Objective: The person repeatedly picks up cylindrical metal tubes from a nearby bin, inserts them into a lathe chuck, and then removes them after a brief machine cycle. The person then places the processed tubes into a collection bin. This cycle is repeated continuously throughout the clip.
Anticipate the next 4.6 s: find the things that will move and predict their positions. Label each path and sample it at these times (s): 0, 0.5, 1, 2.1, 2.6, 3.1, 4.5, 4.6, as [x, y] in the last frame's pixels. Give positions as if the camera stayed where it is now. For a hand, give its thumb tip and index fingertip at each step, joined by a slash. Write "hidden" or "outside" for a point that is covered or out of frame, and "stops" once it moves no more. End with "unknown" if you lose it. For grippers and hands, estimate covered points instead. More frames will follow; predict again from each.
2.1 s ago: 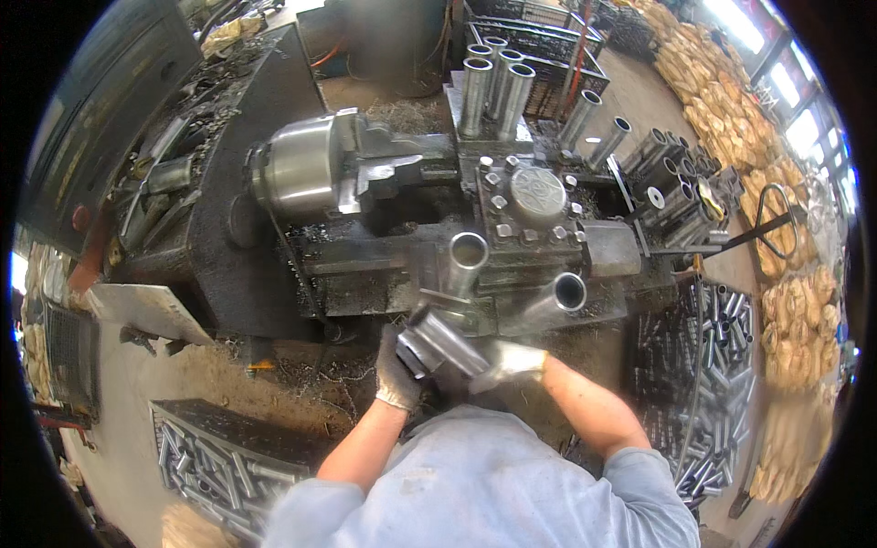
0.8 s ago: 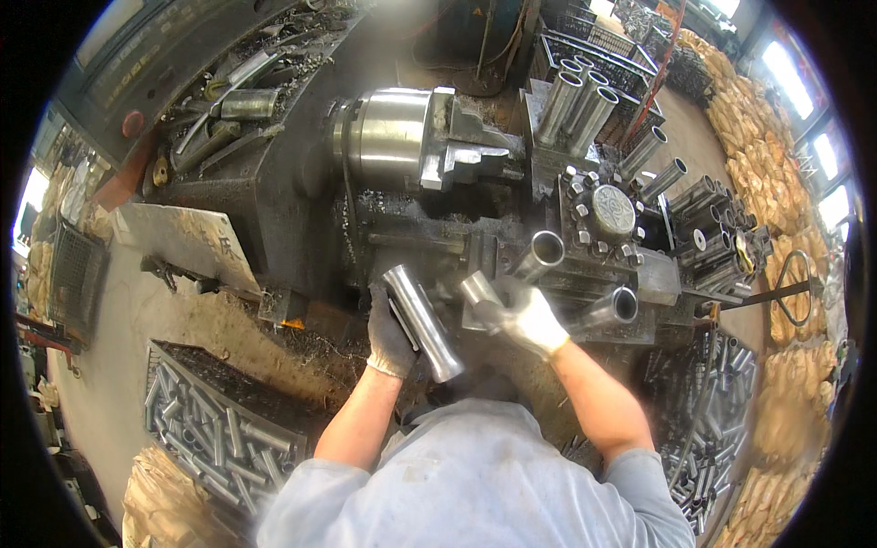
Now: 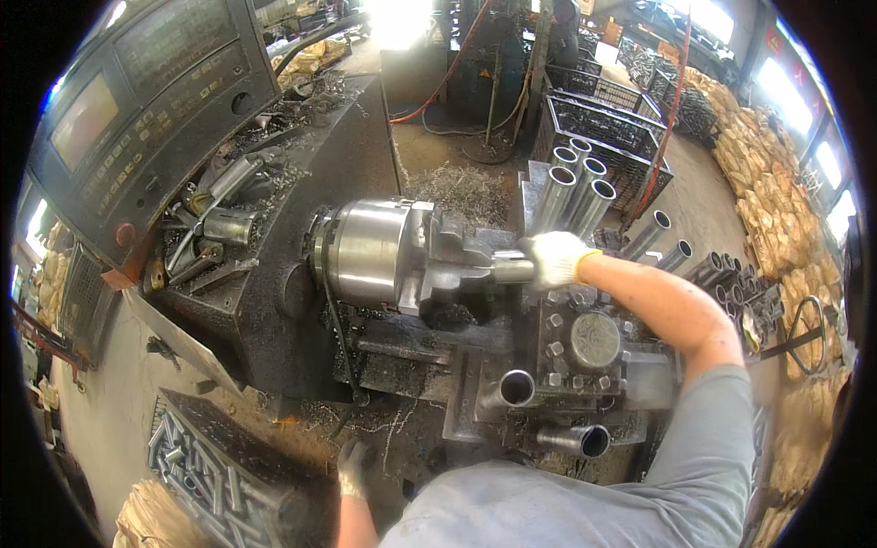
flared steel tube: [574, 440] [574, 440] [574, 440] [574, 437] outside hidden hidden hidden
left hand: [358, 441]/[359, 435] [263, 428]/[282, 432] [261, 420]/[264, 422] [432, 525]/[424, 517] outside outside unknown
right hand: [536, 282]/[530, 258] [535, 294]/[544, 278] [577, 274]/[576, 237] [559, 440]/[563, 421] outside outside unknown

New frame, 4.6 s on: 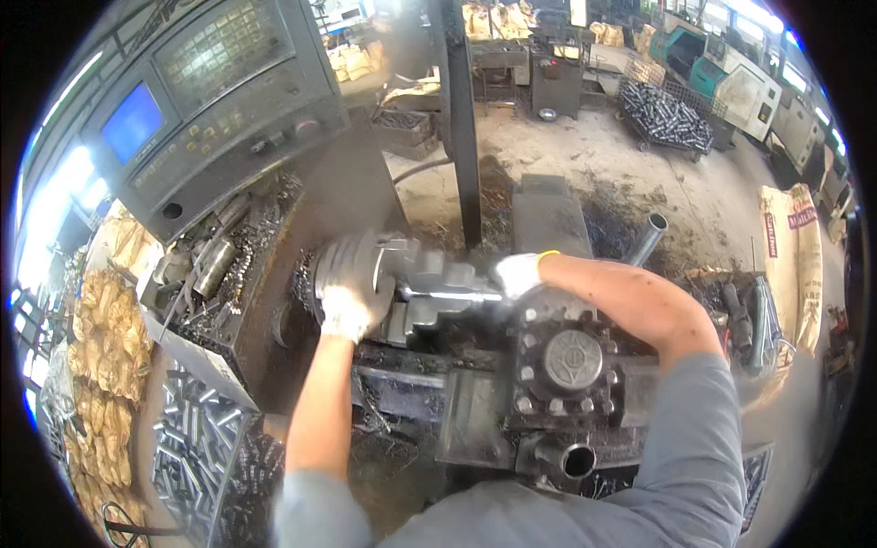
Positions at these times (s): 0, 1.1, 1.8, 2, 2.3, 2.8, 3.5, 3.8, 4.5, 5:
flared steel tube: [565, 459] [565, 459] [565, 459] [565, 459] [565, 453] [403, 442] [398, 338] [506, 276] [465, 272] [465, 275]
flared steel tube: [463, 292] [454, 436] outside outside outside hidden hidden hidden hidden hidden
split steel sleeve half: hidden [472, 440] [410, 427] [415, 431] [440, 451] [392, 438] [445, 342] hidden hidden hidden
left hand: [391, 274]/[378, 225] [460, 427]/[465, 411] [415, 426]/[417, 406] [416, 414]/[425, 406] [438, 425]/[459, 424] [396, 402]/[423, 410] [357, 398]/[375, 350] [354, 447]/[359, 439] [272, 431]/[284, 430] [252, 389]/[230, 374]
right hand: [501, 318]/[508, 295] [459, 473]/[473, 445] outside [647, 542]/outside [549, 472]/[592, 434] [463, 439]/[477, 416] [435, 386]/[442, 307] [538, 280]/[532, 261] [481, 295]/[480, 263] [501, 431]/[491, 410]

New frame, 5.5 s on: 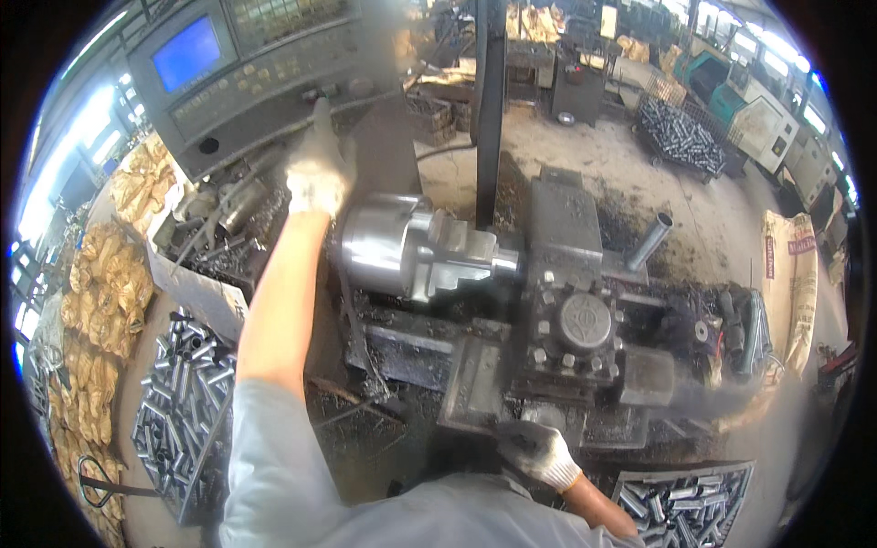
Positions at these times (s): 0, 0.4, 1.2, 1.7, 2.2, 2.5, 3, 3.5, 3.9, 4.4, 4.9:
left hand: [355, 155]/[326, 115] [374, 525]/[366, 522] outside outside outside outside outside outside outside unknown
right hand: [501, 449]/[501, 430] [427, 471]/[418, 460] outside outside unknown

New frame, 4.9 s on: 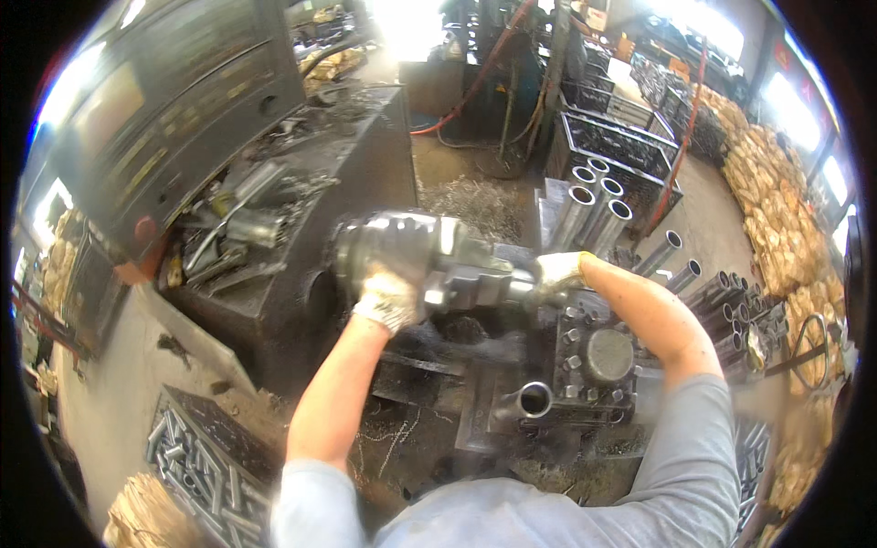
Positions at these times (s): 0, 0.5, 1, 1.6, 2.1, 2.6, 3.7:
flared steel tube: [515, 288] [587, 287] [468, 447] [593, 451] stops
flared steel tube: [522, 403] [522, 403] [522, 403] [522, 403] [431, 407] [484, 418] [515, 277]
split steel sleeve half: hidden hidden [457, 445] [475, 431] [402, 416] [465, 409] hidden
left hand: [430, 283]/[417, 243] [453, 273]/[456, 219] [468, 423]/[471, 419] [492, 441]/[470, 398] [388, 376]/[416, 360] [425, 381]/[472, 368] [270, 427]/[284, 436]
right hand: [533, 299]/[531, 289] [617, 321]/[627, 282] [468, 473]/[477, 457] [560, 454]/[573, 438] [473, 435]/[482, 422] [460, 450]/[480, 402] [523, 302]/[523, 278]

